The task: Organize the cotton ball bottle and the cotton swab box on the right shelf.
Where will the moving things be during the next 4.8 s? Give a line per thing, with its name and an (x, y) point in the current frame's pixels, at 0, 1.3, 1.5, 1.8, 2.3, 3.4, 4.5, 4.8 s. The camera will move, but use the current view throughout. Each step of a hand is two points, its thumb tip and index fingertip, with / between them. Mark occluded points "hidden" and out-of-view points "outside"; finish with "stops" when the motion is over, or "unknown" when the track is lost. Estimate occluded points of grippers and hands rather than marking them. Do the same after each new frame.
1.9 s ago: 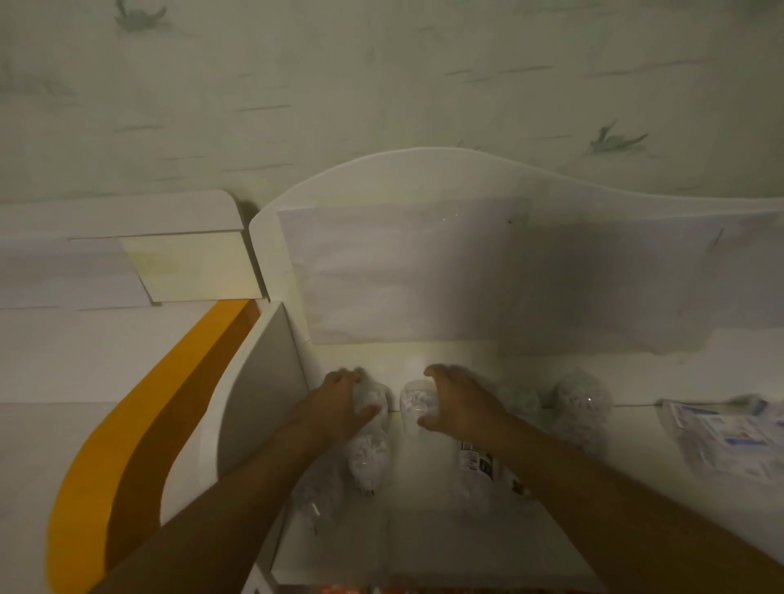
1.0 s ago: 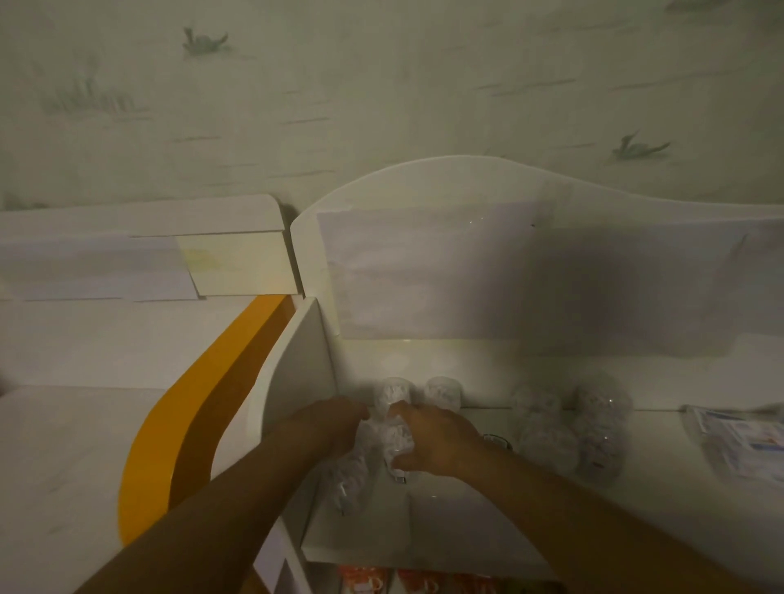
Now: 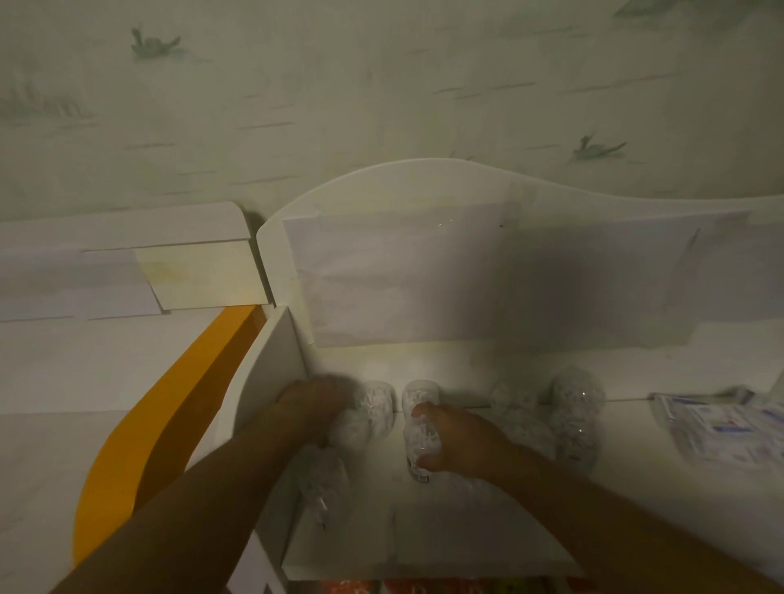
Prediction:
clear cotton ball bottle with dark label: (349, 432) (370, 451) (372, 449) (370, 446) stops
clear cotton ball bottle with dark label: (325, 487) (325, 487) (325, 487) (325, 487) (342, 492) (363, 493) (373, 491) (375, 494)
clear cotton ball bottle with dark label: (466, 487) (466, 487) (466, 487) (466, 487) (469, 472) (458, 474) (442, 493) (437, 495)
left hand: (332, 431)/(351, 387) (377, 461)/(363, 409) (373, 460)/(363, 408) (395, 467)/(359, 407) (354, 511)/(353, 450) (355, 514)/(365, 448) (362, 504)/(376, 445) (374, 506)/(377, 446)
right hand: (413, 461)/(411, 409) (418, 458)/(411, 405) (420, 453)/(409, 406) (424, 445)/(420, 390) (453, 453)/(450, 419) (447, 509)/(449, 437) (426, 522)/(429, 446) (424, 513)/(422, 448)

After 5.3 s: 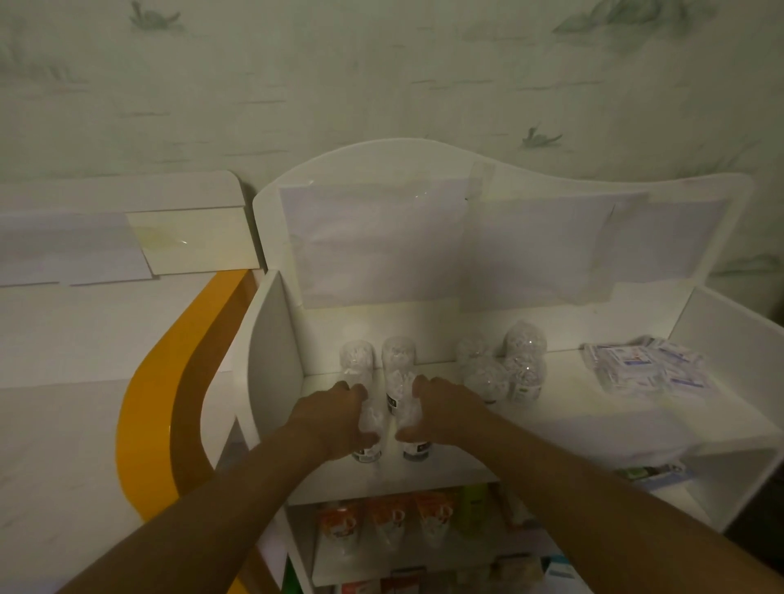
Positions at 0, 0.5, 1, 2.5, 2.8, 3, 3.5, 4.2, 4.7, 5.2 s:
clear cotton ball bottle with dark label: (369, 432) (351, 437) (358, 436) hidden hidden hidden hidden (348, 435) stops
clear cotton ball bottle with dark label: (413, 430) (411, 429) (412, 429) (445, 416) stops
round-topped clear cotton ball bottle: (486, 381) (486, 381) (486, 381) (486, 381) (486, 381) (486, 381) (486, 381) (499, 391) (497, 405) (503, 412)
round-topped clear cotton ball bottle: (524, 377) (524, 377) (524, 377) (524, 377) (524, 377) (524, 377) (524, 377) (526, 381) (550, 398) (546, 403)
left hand: (382, 433)/(365, 387) (370, 439)/(345, 394) (379, 437)/(355, 389) (486, 343)/(460, 331) (487, 347)/(465, 329) (473, 348)/(465, 327) (455, 343)/(466, 315) (501, 402)/(506, 362) (499, 411)/(506, 368) (510, 413)/(514, 374)
right hand: (394, 435)/(415, 388) (408, 438)/(410, 388) (400, 443)/(413, 386) (527, 342)/(527, 316) (517, 341)/(517, 318) (516, 347)/(510, 324) (525, 347)/(507, 324) (531, 396)/(516, 353) (551, 406)/(533, 363) (541, 408)/(529, 365)

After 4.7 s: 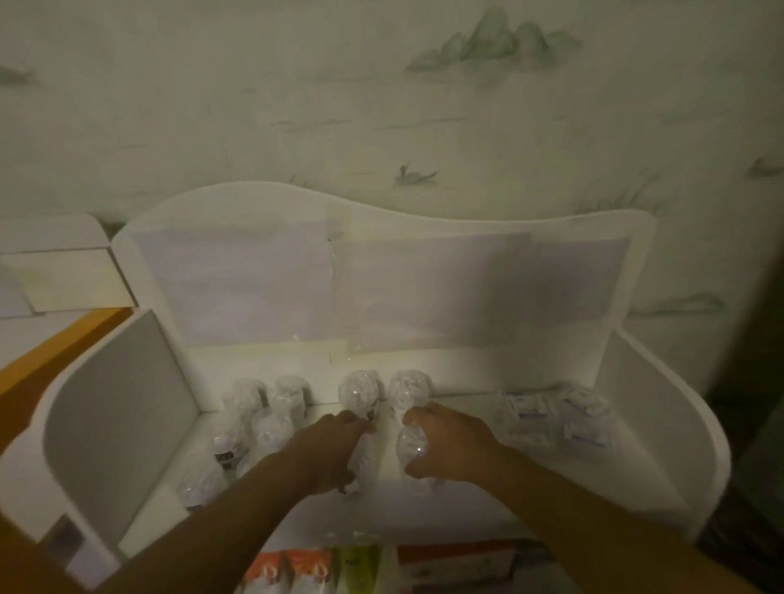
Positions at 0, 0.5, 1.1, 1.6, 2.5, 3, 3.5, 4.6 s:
round-topped clear cotton ball bottle: (360, 461) (360, 469) (358, 459) (343, 449) stops
small clear cotton swab box: (584, 402) (584, 402) (584, 402) (584, 402) (576, 406) (568, 399) (526, 428) (522, 445)
small clear cotton swab box: (587, 434) (587, 434) (587, 434) (583, 433) (576, 433) (567, 427) (533, 459) (543, 480)
small clear cotton swab box: (528, 407) (528, 407) (528, 407) (532, 410) (539, 415) (518, 413) (485, 442) (471, 453)
small clear cotton swab box: (530, 437) (530, 437) (530, 437) (536, 437) (546, 437) (523, 434) (493, 463) (488, 467)
left hand: (354, 469)/(375, 418) (358, 473)/(376, 427) (354, 462)/(369, 413) (388, 408)/(398, 375) (538, 462)/(539, 384) (516, 454)/(512, 393) (480, 487)/(482, 411) (485, 423)/(492, 409)
right hand: (404, 467)/(402, 415) (398, 468)/(400, 416) (398, 469)/(397, 411) (467, 424)/(471, 395) (566, 455)/(563, 390) (561, 444)/(562, 376) (529, 477)/(514, 401) (533, 439)/(501, 409)

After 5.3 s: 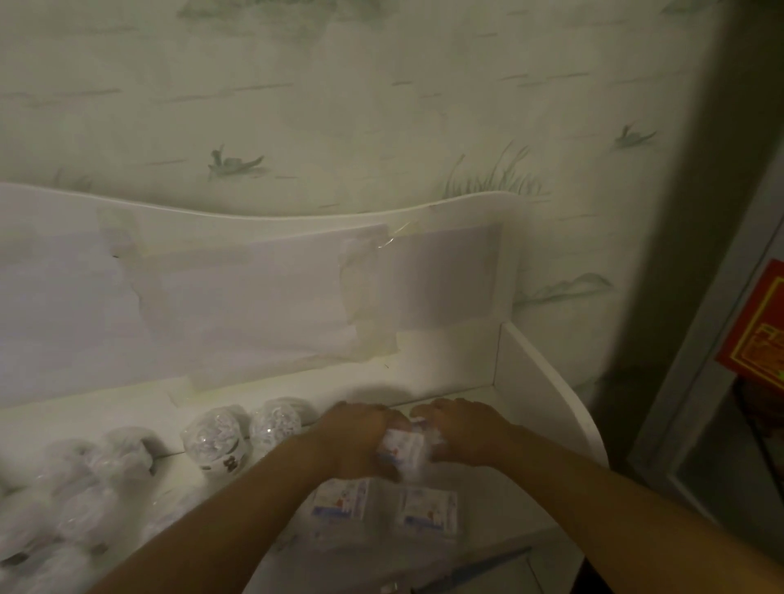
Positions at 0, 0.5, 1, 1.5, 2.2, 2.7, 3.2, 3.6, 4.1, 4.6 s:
small clear cotton swab box: (402, 452) (382, 425) (386, 418) (397, 411) (389, 412) stops
small clear cotton swab box: (429, 432) (451, 412) (443, 401) (441, 408) (451, 401) stops
small clear cotton swab box: (428, 512) (428, 512) (428, 512) (428, 512) (420, 506) (444, 438) (471, 435) stops
small clear cotton swab box: (341, 500) (341, 500) (341, 500) (341, 500) (352, 494) (393, 435) (405, 451) (406, 456) (397, 463) (404, 453)
small clear cotton swab box: (351, 466) (349, 466) (349, 466) (349, 466) (349, 466) (349, 466) (349, 466) (349, 466) (341, 479) (333, 483)
left hand: (405, 472)/(409, 424) (393, 441)/(387, 402) (387, 430)/(382, 401) (391, 419)/(389, 396) (354, 528)/(376, 465) (404, 461)/(400, 413) (415, 474)/(411, 424) (418, 479)/(415, 429) (331, 461)/(354, 430) (327, 485)/(342, 445)
right hand: (422, 450)/(412, 408) (456, 425)/(447, 386) (450, 413)/(443, 385) (440, 415)/(431, 386) (410, 545)/(404, 472) (440, 462)/(433, 408) (475, 461)/(458, 410) (469, 463)/(448, 417) (389, 480)/(385, 440) (352, 552)/(352, 482)

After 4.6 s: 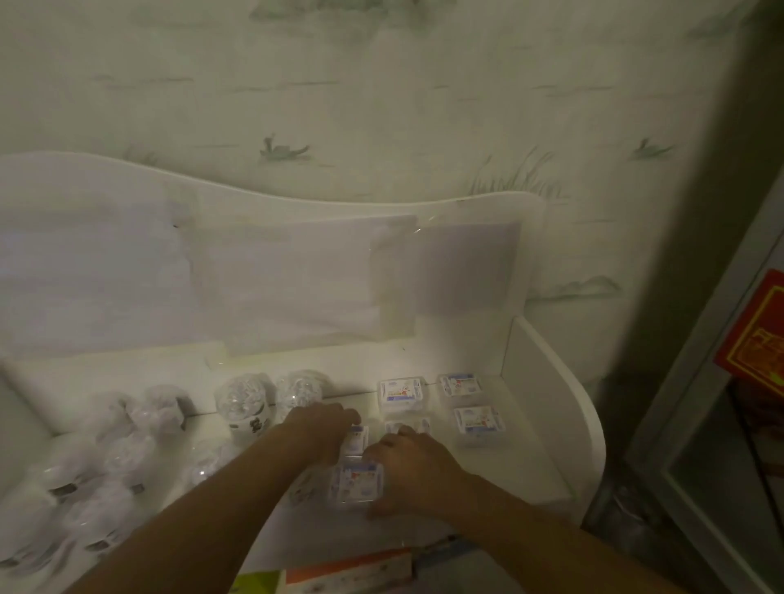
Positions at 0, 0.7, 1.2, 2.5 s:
small clear cotton swab box: (358, 484) (429, 470) (489, 462) (495, 465)
small clear cotton swab box: (354, 442) (365, 440) (418, 478) (430, 473)
left hand: (343, 451)/(358, 418) (355, 460)/(362, 416) (407, 501)/(408, 446) (417, 500)/(417, 446)
right hand: (365, 508)/(366, 449) (438, 491)/(428, 432) (499, 486)/(485, 432) (513, 490)/(497, 442)

